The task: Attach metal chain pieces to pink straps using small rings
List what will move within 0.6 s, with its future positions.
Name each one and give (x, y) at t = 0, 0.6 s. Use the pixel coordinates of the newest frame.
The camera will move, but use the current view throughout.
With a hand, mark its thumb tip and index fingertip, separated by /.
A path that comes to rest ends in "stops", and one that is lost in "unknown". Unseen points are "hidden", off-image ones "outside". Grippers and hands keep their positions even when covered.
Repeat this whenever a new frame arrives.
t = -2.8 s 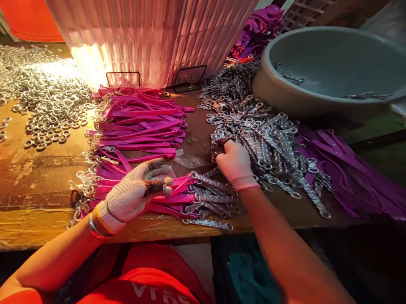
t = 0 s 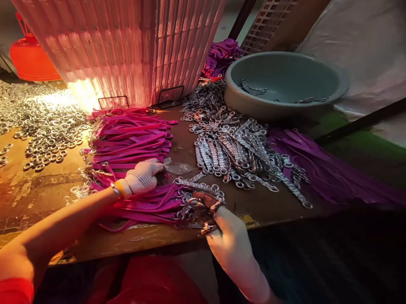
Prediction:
metal chain piece: (206, 205) (175, 194)
pink strap with clasp: (127, 167) (125, 192)
left hand: (161, 177)/(163, 175) (161, 200)/(160, 206)
right hand: (206, 213)/(190, 195) (182, 208)/(173, 207)

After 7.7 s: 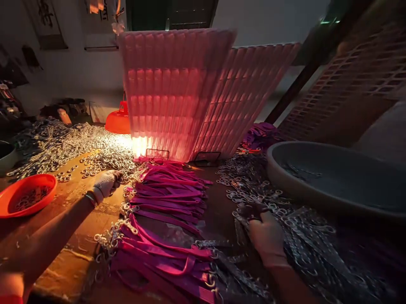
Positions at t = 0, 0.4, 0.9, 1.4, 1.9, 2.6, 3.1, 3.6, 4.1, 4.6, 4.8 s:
handful of small metal rings: (117, 177) (152, 225) (163, 249) (167, 262) (175, 258) (186, 254) (194, 264) (192, 256) (189, 267) (183, 253) (186, 254)
metal chain piece: (247, 213) (187, 226) (189, 242) (194, 270) (233, 255) (216, 260) (222, 270) (217, 256) (215, 267) (230, 270) (236, 271)
pink strap with clasp: hidden hidden hidden hidden hidden (159, 237) (167, 239) (166, 238) (164, 240) (171, 241) hidden
left hand: (126, 171)/(128, 175) (165, 219)/(161, 228) (176, 240)/(179, 243) (182, 251)/(179, 260) unknown
right hand: (247, 214)/(238, 205) (187, 229)/(171, 209) (189, 239)/(180, 216) (194, 274)/(194, 278) (231, 271)/(212, 241) (214, 273)/(205, 267) (220, 284)/(214, 277) (219, 267)/(208, 249) (229, 288)/(218, 289) unknown

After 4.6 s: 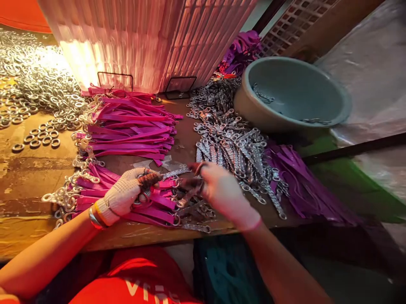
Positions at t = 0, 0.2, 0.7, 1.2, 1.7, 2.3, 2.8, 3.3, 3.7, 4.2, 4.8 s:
handful of small metal rings: (143, 193) (146, 193) (139, 195) (143, 200) (148, 142) (140, 167) (143, 198) (147, 195) (143, 179) (143, 188) (142, 205)
metal chain piece: hidden (200, 154) (203, 146) (165, 196) (183, 179) (172, 169) (168, 186) (173, 197) hidden hidden hidden
pink strap with clasp: hidden hidden hidden hidden (127, 147) (122, 161) (120, 185) (124, 181) hidden hidden hidden
metal chain piece: hidden hidden hidden hidden hidden hidden hidden hidden (198, 155) (196, 152) (170, 181)
left hand: (161, 176)/(161, 183) (154, 165)/(165, 180) (153, 180)/(150, 190) (158, 191)/(151, 199) (159, 142)/(158, 145) (163, 156)/(156, 167) (160, 190)/(155, 201) (150, 198)/(156, 204) (146, 162)/(155, 166) (156, 175)/(160, 173) (158, 182)/(162, 187)

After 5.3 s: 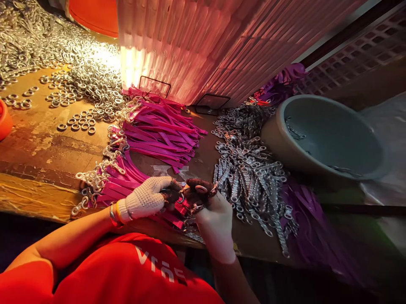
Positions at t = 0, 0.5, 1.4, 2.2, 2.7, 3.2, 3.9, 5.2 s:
handful of small metal rings: (166, 198) (157, 193) (172, 178) (165, 191) (165, 199) (161, 191) (169, 190) (161, 195)
metal chain piece: (193, 191) (190, 187) (196, 191) (187, 187) (193, 199) (194, 206) hidden hidden
pink strap with clasp: hidden hidden hidden (148, 158) (147, 169) (146, 174) hidden hidden
left hand: (179, 198)/(181, 198) (169, 173)/(174, 179) (182, 178)/(180, 179) (185, 177)/(176, 189) (176, 200)/(179, 207) (159, 190)/(164, 195) (187, 176)/(189, 183) (178, 188)/(172, 186)
right hand: (187, 191)/(186, 184) (190, 190)/(188, 185) (192, 193)/(191, 200) (191, 198)/(182, 193) (200, 212)/(187, 202) (199, 212)/(191, 211) (218, 174)/(216, 178) (210, 170)/(203, 162)

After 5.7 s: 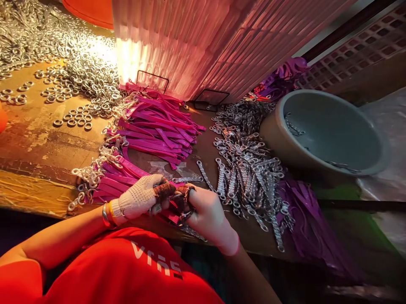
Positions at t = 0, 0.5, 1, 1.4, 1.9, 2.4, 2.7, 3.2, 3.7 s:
handful of small metal rings: (159, 200) (168, 176) (163, 180) (157, 183) (157, 193) (140, 166) (124, 166) (157, 193) (155, 201)
metal chain piece: (184, 194) (197, 193) (203, 184) (181, 180) (181, 191) (200, 203) (205, 207) hidden hidden
pink strap with clasp: hidden hidden hidden (154, 151) (152, 161) (158, 178) (161, 181) (168, 184) hidden
metal chain piece: (205, 176) (205, 176) (205, 176) (205, 176) (205, 176) (205, 176) (205, 176) (202, 171) (186, 190)
left hand: (178, 189)/(167, 198) (182, 172)/(176, 177) unknown
right hand: (181, 200)/(181, 206) (191, 191)/(186, 192) (201, 191)/(192, 172) (186, 193)/(174, 183) (187, 205)/(175, 194) (199, 208)/(192, 199) (203, 202)/(202, 200) (204, 174)/(198, 168) (178, 194)/(172, 184)

